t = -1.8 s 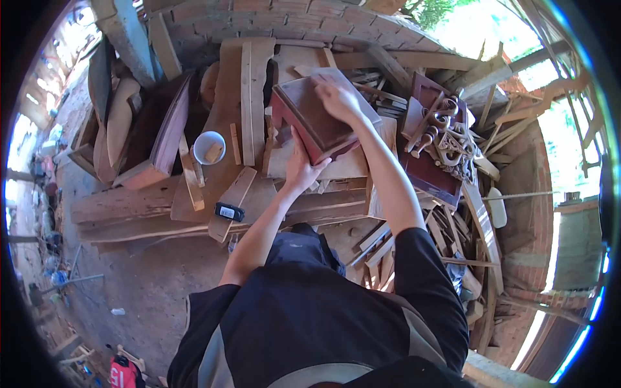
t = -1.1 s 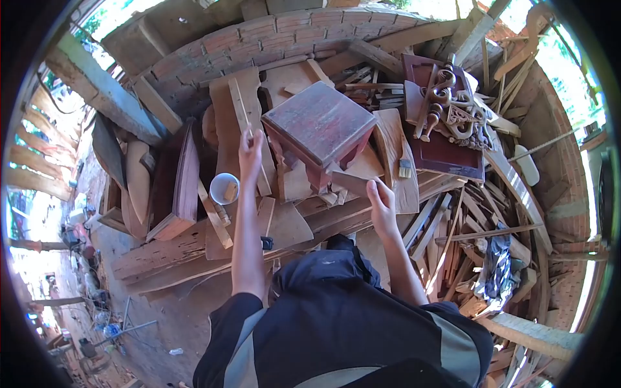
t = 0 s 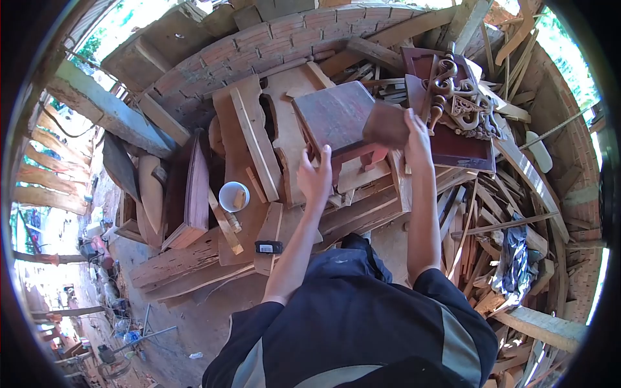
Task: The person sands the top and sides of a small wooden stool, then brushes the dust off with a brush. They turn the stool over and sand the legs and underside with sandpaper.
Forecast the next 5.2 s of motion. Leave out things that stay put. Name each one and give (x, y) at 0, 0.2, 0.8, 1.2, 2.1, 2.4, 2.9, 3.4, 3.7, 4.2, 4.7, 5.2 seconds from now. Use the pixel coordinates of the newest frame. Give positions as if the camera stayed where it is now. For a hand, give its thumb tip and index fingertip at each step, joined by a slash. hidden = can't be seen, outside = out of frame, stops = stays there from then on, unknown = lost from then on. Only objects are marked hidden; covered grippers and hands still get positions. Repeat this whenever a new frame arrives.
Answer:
brown sandpaper sheet: (386, 125) (392, 117) (378, 121) (327, 137) (341, 112) (335, 109) (335, 105) (310, 119) (304, 120) (341, 84) (341, 83) (294, 121)
left hand: (326, 147)/(308, 145) (319, 142)/(305, 133) (297, 125)/(315, 121) (299, 131)/(311, 128) (303, 134)/(316, 131) (299, 135)/(316, 133) (302, 141)/(318, 136) (298, 143)/(316, 134) (297, 142)/(315, 140) (304, 141)/(319, 143) (305, 143)/(314, 142) (298, 144)/(320, 141)
right hand: (410, 109)/(398, 111) (391, 110)/(391, 101) (365, 123)/(363, 123) (324, 148)/(318, 140) (334, 119)/(331, 113) (336, 117)/(329, 111) (333, 110)/(326, 104) (315, 127)/(306, 122) (307, 125)/(300, 125) (332, 84)/(333, 80) (332, 86)/(330, 82) (302, 123)/(293, 118)

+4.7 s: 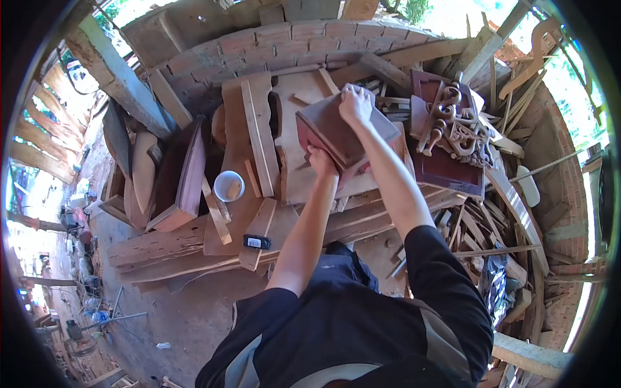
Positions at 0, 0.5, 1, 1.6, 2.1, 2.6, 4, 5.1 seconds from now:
brown sandpaper sheet: (353, 93) (305, 120) (359, 120) (313, 110) (380, 112) (339, 147) (379, 124) (378, 124)
left hand: (309, 144)/(316, 145) (303, 144)/(324, 145) (310, 143)/(328, 152) (307, 145)/(325, 151) (311, 145)/(328, 151) (312, 140)/(321, 145) (310, 143)/(320, 142) (307, 144)/(314, 144)
right hand: (345, 95)/(343, 91) (312, 124)/(304, 117) (358, 127)/(354, 120) (308, 120)/(302, 111) (375, 119)/(378, 117) (347, 149)/(342, 138) (374, 131)/(373, 124) (375, 132)/(373, 123)

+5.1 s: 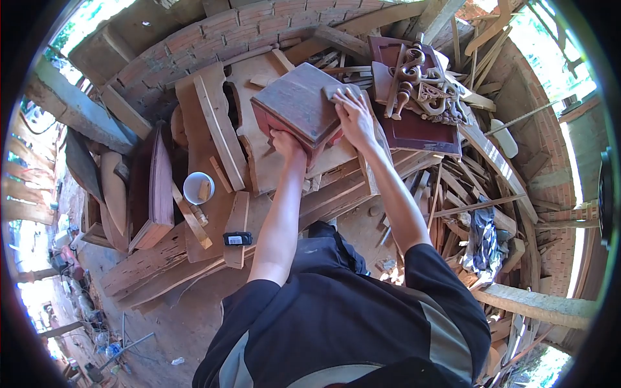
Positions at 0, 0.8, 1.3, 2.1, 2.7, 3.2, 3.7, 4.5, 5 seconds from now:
brown sandpaper sheet: (340, 95) (344, 102) (353, 92) (316, 87) (313, 111) (293, 102) (271, 112) (310, 92) (307, 72)
left hand: (270, 129)/(277, 126) (272, 126)/(284, 119) (268, 119)/(282, 115) (263, 126)/(275, 118) (264, 131)/(281, 117) (265, 135)/(277, 116) (263, 133)/(273, 117) (269, 123)/(277, 111) (266, 129)/(280, 120)
right hand: (337, 104)/(334, 95) (347, 112)/(340, 103) (357, 102)/(351, 94) (322, 96)/(312, 90) (324, 131)/(312, 120) (300, 121)/(290, 111) (286, 122)/(271, 124) (318, 102)/(306, 99) (309, 79)/(302, 75)

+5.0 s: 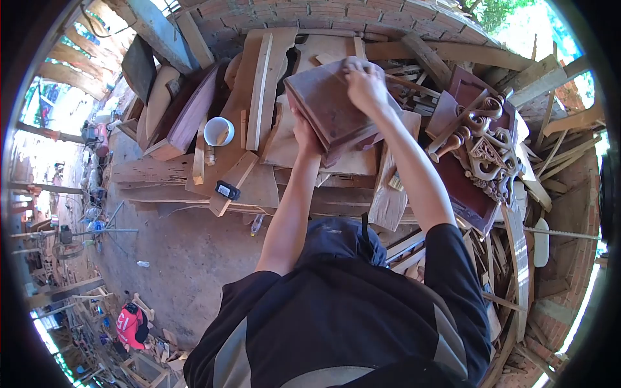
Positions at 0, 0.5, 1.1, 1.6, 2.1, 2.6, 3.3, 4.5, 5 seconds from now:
small red wooden stool: (338, 109) (338, 108) (337, 107) (337, 105) (349, 107) (343, 109) (353, 103) (350, 105) (342, 103)
brown sandpaper sheet: (353, 68) (345, 70) (375, 183) (341, 167) (376, 151) (396, 146) (406, 117) (405, 99) (327, 96)
left hand: (290, 107)/(313, 104) (290, 105)/(310, 100) (297, 114)/(291, 115) (302, 105)/(288, 95) (317, 107)/(297, 95) (318, 131)/(294, 122) (334, 125)/(305, 106) (334, 137)/(308, 116) (336, 142)/(310, 119)
right hand: (352, 76)/(348, 69) (336, 82)/(334, 70) (369, 190)/(371, 192) (359, 154)/(345, 152) (395, 141)/(382, 131) (399, 135)/(390, 128) (395, 116)/(394, 108) (402, 113)/(402, 114) (326, 107)/(325, 105)

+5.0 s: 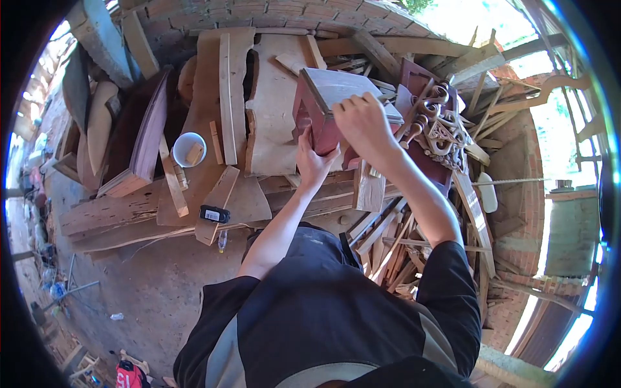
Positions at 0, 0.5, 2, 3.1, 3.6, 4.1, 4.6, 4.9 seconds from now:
small red wooden stool: (342, 109) (340, 107) (344, 109) (332, 125) (324, 127) (320, 125) (317, 125) (313, 126)
brown sandpaper sheet: (347, 107) (385, 111) (375, 115) (380, 104) (381, 114) (379, 148) (376, 151) (381, 107)
left hand: (338, 146)/(308, 126) (339, 145)/(309, 122) (339, 147)/(309, 123) (301, 160)/(288, 141) (302, 165)/(289, 148) (295, 163)/(283, 145) (296, 163)/(289, 151) (295, 165)/(291, 155)
right hand: (347, 118)/(346, 116) (375, 121)/(374, 114) (365, 127)/(365, 113) (377, 110)/(379, 103) (376, 127)/(376, 120) (375, 163)/(377, 148) (369, 172)/(371, 155) (378, 119)/(376, 107)

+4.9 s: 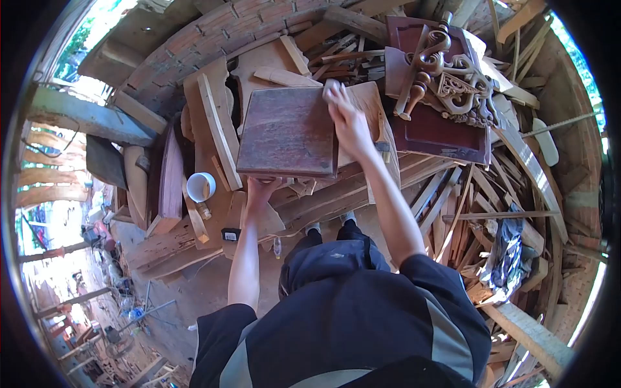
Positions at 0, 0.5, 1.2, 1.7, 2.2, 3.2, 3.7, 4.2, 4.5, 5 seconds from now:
small red wooden stool: (288, 134) (287, 134) (295, 129) (292, 132) (300, 129) (318, 127) (289, 137) (290, 130) stops
brown sandpaper sheet: (332, 91) (329, 169) (328, 91) (297, 86) (264, 77) (222, 144) (237, 89) (228, 197) (220, 198) (230, 190)
small paintbrush: (382, 148) (382, 148) (382, 148) (382, 148) (382, 148) (382, 148) (382, 148) (382, 148) (382, 148) (391, 135)
left hand: (281, 178)/(276, 170) (278, 177)/(270, 168) (276, 126)/(246, 115) (285, 127)/(260, 116) (297, 134)/(279, 117) (314, 159)/(301, 134) (231, 148)/(234, 126) (217, 199)/(218, 195) (207, 189)/(203, 177) (237, 180)/(235, 176)
right hand: (333, 106)/(328, 93) (339, 200)/(326, 183) (334, 99)/(326, 90) (295, 88)/(293, 87) (263, 82)/(262, 77) (231, 148)/(230, 150) (250, 90)/(260, 89) (265, 215)/(266, 207) (373, 167)/(379, 170) (387, 137)/(395, 137)

